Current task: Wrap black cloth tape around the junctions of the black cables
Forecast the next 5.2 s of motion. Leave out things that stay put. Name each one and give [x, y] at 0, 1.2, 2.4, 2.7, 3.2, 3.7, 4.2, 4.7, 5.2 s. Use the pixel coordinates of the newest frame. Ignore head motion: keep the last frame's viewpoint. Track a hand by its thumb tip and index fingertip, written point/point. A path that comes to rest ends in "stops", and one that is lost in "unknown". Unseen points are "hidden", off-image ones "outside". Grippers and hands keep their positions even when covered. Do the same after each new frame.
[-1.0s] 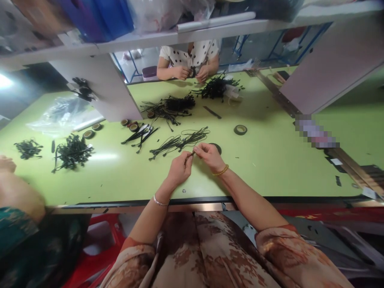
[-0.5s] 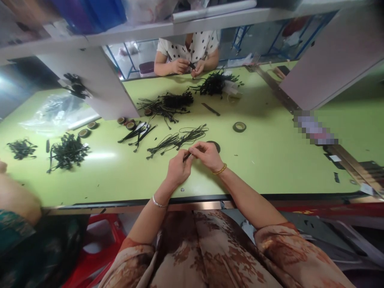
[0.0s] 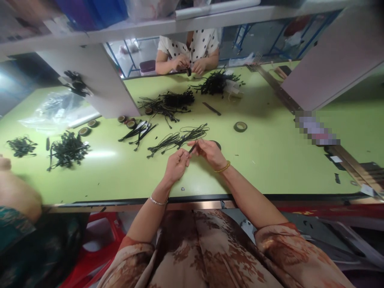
taped black cable: [191, 150] [192, 151] [179, 154] [139, 137] hidden hidden hidden hidden hidden
left hand: [189, 151]/[189, 160] [185, 158]/[187, 163] [168, 158]/[166, 163] [139, 140]/[139, 140] [162, 147]/[162, 150] [166, 151]/[169, 152] [156, 152]/[159, 155] [157, 158]/[160, 160] [154, 154]/[157, 154]
right hand: [197, 141]/[189, 148] [200, 139]/[201, 140] [194, 144]/[190, 150] [204, 133]/[201, 138] [195, 141]/[194, 145] [185, 153]/[182, 145] [189, 145]/[185, 140] [185, 140]/[180, 140] [184, 140]/[181, 141]

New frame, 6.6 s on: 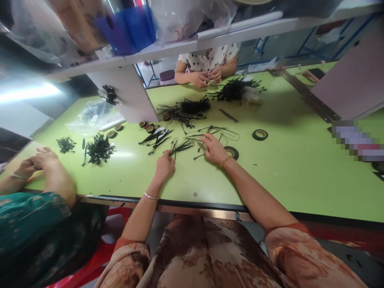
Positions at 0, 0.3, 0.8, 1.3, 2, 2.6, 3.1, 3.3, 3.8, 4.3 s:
thin black cable with connectors: [180, 146] [183, 155] [198, 158] [193, 163] [197, 159] [202, 155] [190, 149] [186, 147] [190, 154] [190, 154]
large black cloth tape roll: [230, 153] [230, 153] [230, 153] [230, 153] [230, 153] [230, 153] [224, 153] [218, 151] [195, 155] [195, 155]
left hand: [172, 161]/[173, 153] [182, 162]/[182, 155] [195, 162]/[195, 162] [191, 165]/[192, 165] [195, 156]/[196, 161] [197, 161]/[196, 163] unknown
right hand: [206, 147]/[200, 139] [194, 157]/[186, 143] [206, 158]/[204, 158] [196, 164]/[197, 168] [198, 161]/[200, 166] [205, 155]/[209, 158] [223, 160]/[230, 157] [219, 159]/[224, 158] [198, 163]/[197, 160] [198, 162]/[198, 160]

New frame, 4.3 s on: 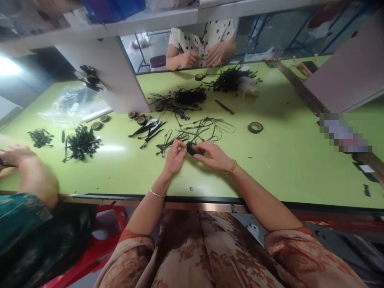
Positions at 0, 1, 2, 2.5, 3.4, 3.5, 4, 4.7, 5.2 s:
thin black cable with connectors: [186, 148] hidden [188, 149] [188, 148] [196, 145] [197, 147] [204, 160] [195, 154] [195, 157]
large black cloth tape roll: [193, 149] [193, 147] [194, 145] [193, 145] [193, 148] [194, 151] [204, 150] [201, 145] [200, 146]
right hand: [194, 157]/[194, 154] [192, 156]/[194, 154] [191, 154]/[194, 152] [191, 155]/[194, 152] [198, 150]/[194, 149] [200, 142]/[197, 148] [203, 150]/[200, 140] [198, 150]/[199, 138] [199, 151]/[201, 137]

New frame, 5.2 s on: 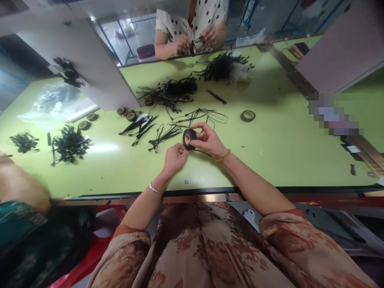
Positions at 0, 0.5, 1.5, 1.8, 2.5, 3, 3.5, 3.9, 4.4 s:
thin black cable with connectors: [188, 150] [182, 147] [191, 143] [191, 151] [189, 149] [188, 150] [178, 141] stops
large black cloth tape roll: [190, 139] [192, 143] [189, 147] [194, 153] [193, 141] [190, 138] [188, 143] [186, 145] [186, 146]
left hand: [186, 153]/[185, 154] [182, 144]/[178, 147] [183, 145]/[180, 150] [191, 152]/[189, 157] [188, 150]/[187, 154] [188, 152]/[183, 155] [178, 143]/[178, 145] [180, 143]/[177, 144] [180, 140]/[174, 145]
right hand: [190, 145]/[191, 130] [190, 148]/[193, 137] [213, 117]/[188, 135] [212, 124]/[189, 145] [192, 141]/[189, 136] [193, 149]/[192, 134] [197, 152]/[189, 139] [197, 153]/[185, 143] [195, 155]/[186, 149]

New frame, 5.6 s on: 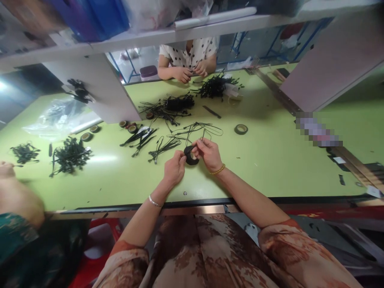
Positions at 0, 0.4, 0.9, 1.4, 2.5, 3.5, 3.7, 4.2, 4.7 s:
thin black cable with connectors: [189, 151] [188, 153] [191, 152] [191, 155] [190, 163] [181, 153] [184, 154] [199, 164] [190, 160]
left hand: [184, 157]/[184, 158] [183, 156]/[184, 160] [186, 159]/[185, 162] [186, 161]/[184, 163] [190, 164]/[189, 164] [182, 153]/[177, 157] [184, 156]/[181, 160] [193, 167]/[191, 171] [188, 163]/[188, 164]
right hand: [196, 139]/[193, 145] [196, 140]/[195, 146] [198, 138]/[195, 146] [187, 148]/[188, 151] [199, 160]/[192, 147] [195, 162]/[194, 155] [195, 154]/[190, 149] [199, 145]/[189, 148] [197, 155]/[197, 142]

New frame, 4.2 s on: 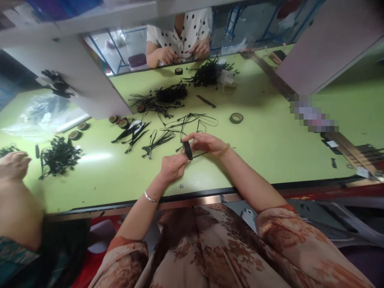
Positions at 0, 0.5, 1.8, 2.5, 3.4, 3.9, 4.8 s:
thin black cable with connectors: [194, 157] [185, 154] [173, 148] [185, 155] [175, 153] [178, 149] [183, 143]
left hand: [187, 161]/[186, 164] [183, 156]/[183, 158] [175, 146]/[171, 154] [183, 157]/[183, 160] [178, 147]/[176, 153] unknown
right hand: [193, 138]/[183, 141] [190, 148]/[191, 135] [186, 163]/[187, 152] [184, 144]/[186, 136] [191, 149]/[190, 138] [183, 151]/[183, 141] [191, 138]/[193, 135]

